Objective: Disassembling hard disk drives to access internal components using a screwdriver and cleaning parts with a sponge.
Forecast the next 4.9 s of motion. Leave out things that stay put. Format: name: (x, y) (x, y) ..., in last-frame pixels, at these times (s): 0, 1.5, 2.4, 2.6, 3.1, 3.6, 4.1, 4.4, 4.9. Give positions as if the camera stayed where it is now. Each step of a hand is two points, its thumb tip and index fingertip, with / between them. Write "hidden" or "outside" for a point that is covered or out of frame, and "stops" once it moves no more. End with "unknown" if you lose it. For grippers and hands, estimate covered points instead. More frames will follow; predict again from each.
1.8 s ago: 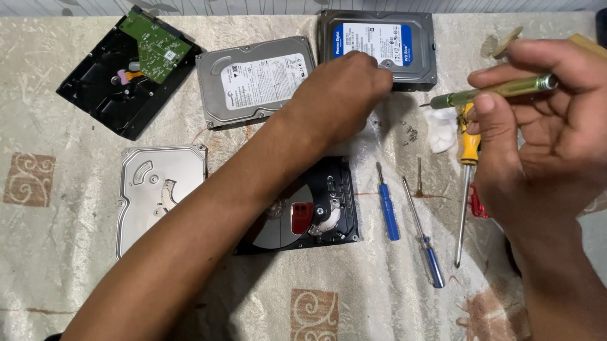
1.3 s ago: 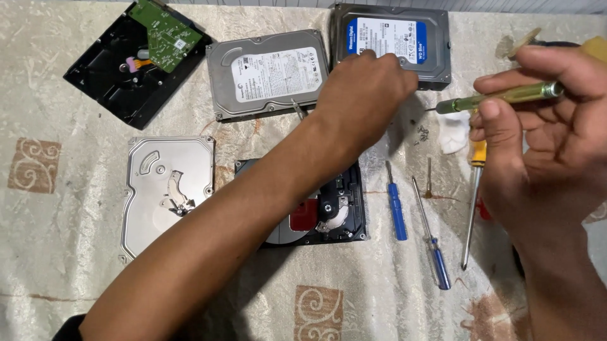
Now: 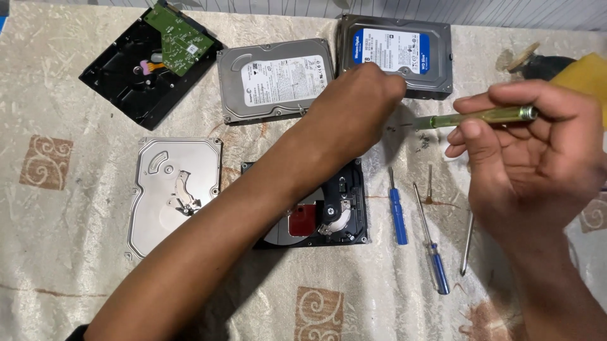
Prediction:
green precision screwdriver: (470, 118) (410, 209) (416, 211) (418, 213) (404, 228) (369, 218) (365, 219) (362, 222) (365, 228)
left hand: (377, 116)/(388, 112) (332, 194)/(337, 173) (335, 197)/(335, 182) (338, 199)/(336, 187) (347, 223)/(350, 217) (324, 229)/(330, 233) (312, 224)/(329, 219) (305, 227)/(320, 234) (287, 240)/(317, 227)
right hand: (473, 111)/(509, 96) (458, 217)/(455, 233) (452, 219)/(478, 223) (456, 221)/(475, 221) (400, 238)/(409, 224) (366, 225)/(381, 191) (358, 233)/(359, 201) (355, 226)/(362, 206) (363, 245)/(360, 222)

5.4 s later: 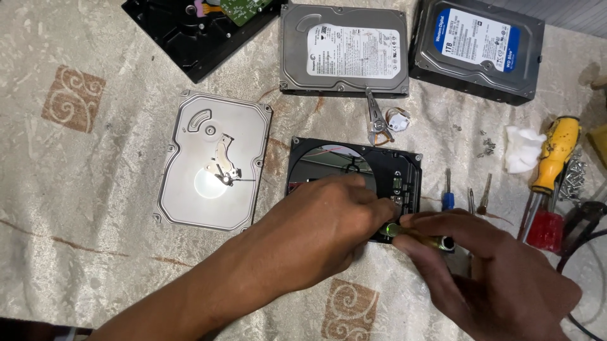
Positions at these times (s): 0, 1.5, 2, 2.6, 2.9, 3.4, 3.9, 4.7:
green precision screwdriver: (415, 236) (418, 237) (421, 246) (405, 242) (408, 249) (426, 226) (534, 192) (517, 225)
open hard drive with exposed platter: (354, 190) (354, 190) (354, 190) (354, 190) (354, 190) (354, 190) (351, 197) (340, 197)
left hand: (344, 229)/(373, 229) (405, 240)/(408, 231) (406, 263)/(411, 235) (405, 246)/(403, 238) (381, 233)/(395, 239) (415, 243)/(416, 208) (378, 263)/(399, 139) (343, 253)/(367, 132)
right hand: (402, 249)/(408, 227) (412, 269)/(444, 207) (400, 263)/(459, 284) (432, 264)/(394, 245) (429, 242)/(399, 253) (413, 237)/(419, 207) (548, 244)/(536, 229) (525, 255)/(519, 264)

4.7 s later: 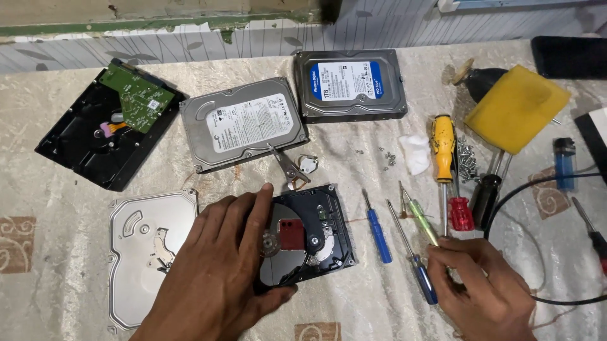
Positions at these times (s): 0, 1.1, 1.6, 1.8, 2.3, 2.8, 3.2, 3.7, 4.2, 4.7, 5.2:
green precision screwdriver: (421, 220) (406, 223) stops
yellow sponge: (517, 109) (515, 109) (470, 199) (325, 265) (344, 288) (347, 282) (361, 236) (338, 289) (338, 261) (346, 263) (336, 268)
open hard drive with exposed platter: (289, 237) (287, 237) (285, 235) (281, 238) (282, 239) (282, 242) (270, 244) (276, 243) stops
left hand: (293, 293)/(268, 187) (295, 289)/(272, 186) (293, 289)/(270, 187) (288, 293)/(267, 188) (290, 289)/(267, 188) (291, 289)/(267, 191) (263, 275)/(246, 205) (259, 259)/(247, 242) (255, 271)/(254, 237) (252, 258)/(239, 244) (253, 255)/(243, 252)
right hand: (438, 242)/(434, 252) (508, 120)/(559, 112) (439, 217)/(383, 190) (340, 268)/(304, 254) (369, 286)/(297, 274) (341, 291)/(308, 267) (331, 262)/(317, 218) outside/(287, 278) (319, 277)/(295, 233) (319, 286)/(306, 229) (356, 281)/(295, 240)

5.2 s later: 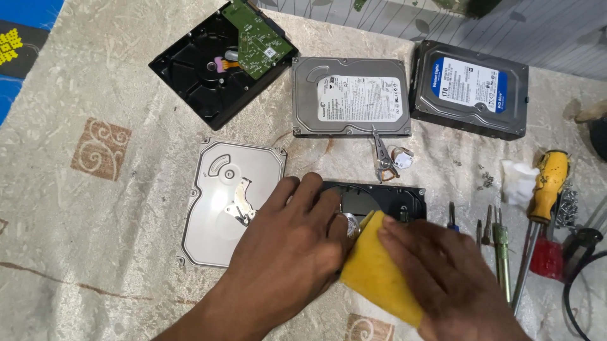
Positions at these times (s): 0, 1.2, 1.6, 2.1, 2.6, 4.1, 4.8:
yellow sponge: (381, 270) (381, 312) (389, 273) (375, 273) (395, 264) (402, 282) (411, 291)
left hand: (340, 236)/(329, 230) (352, 233)/(333, 228) (345, 243)/(348, 228) (344, 239)/(333, 232) (360, 230)/(328, 221) (348, 242)/(343, 234) (341, 256)/(342, 239)
right hand: (425, 293)/(386, 234) (398, 335)/(370, 295) (378, 336)/(384, 241) (367, 317)/(381, 236) (401, 283)/(398, 226) (416, 298)/(379, 248) (401, 311)/(383, 257)

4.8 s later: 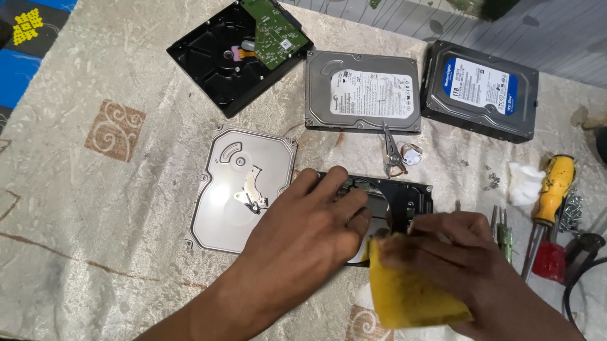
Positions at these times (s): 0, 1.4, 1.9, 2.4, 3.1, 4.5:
yellow sponge: (414, 284) (409, 252) (381, 302) (353, 314) (395, 229) (421, 221)
left hand: (346, 246)/(348, 230) (346, 229)/(350, 213) (356, 239)/(340, 233) (349, 223)/(336, 228) (351, 228)/(340, 223) (342, 243)/(366, 199)
right hand: (403, 304)/(388, 250) (422, 260)/(408, 213) (381, 291)/(377, 280) (366, 339)/(347, 302) (388, 239)/(385, 216) (411, 226)/(411, 209)

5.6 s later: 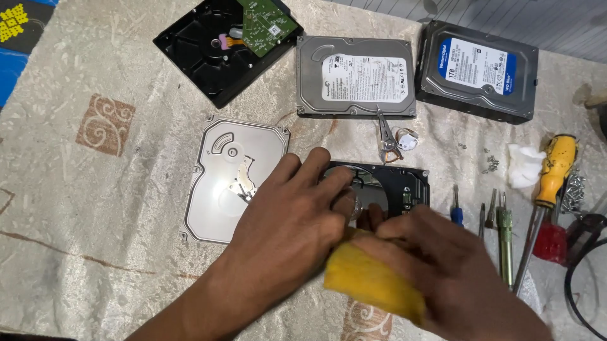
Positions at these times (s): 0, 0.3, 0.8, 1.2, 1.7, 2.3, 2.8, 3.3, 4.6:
yellow sponge: (374, 278) (423, 238) (395, 224) (367, 284) (392, 235) (358, 286) (411, 222) (394, 278) (408, 275)
left hand: (353, 235)/(340, 214) (340, 224)/(334, 209) (342, 217)/(351, 198) (347, 223)/(338, 207) (349, 210)/(345, 202) (347, 213)/(335, 207) (343, 219)/(341, 206) (341, 233)/(351, 207) (337, 223)/(333, 211)
right hand: (363, 289)/(352, 238) (426, 237)/(409, 196) (394, 227)/(384, 190) (352, 324)/(347, 250) (411, 242)/(390, 195) (349, 333)/(337, 247) (404, 234)/(416, 178) (370, 322)/(366, 228) (391, 313)/(374, 235)

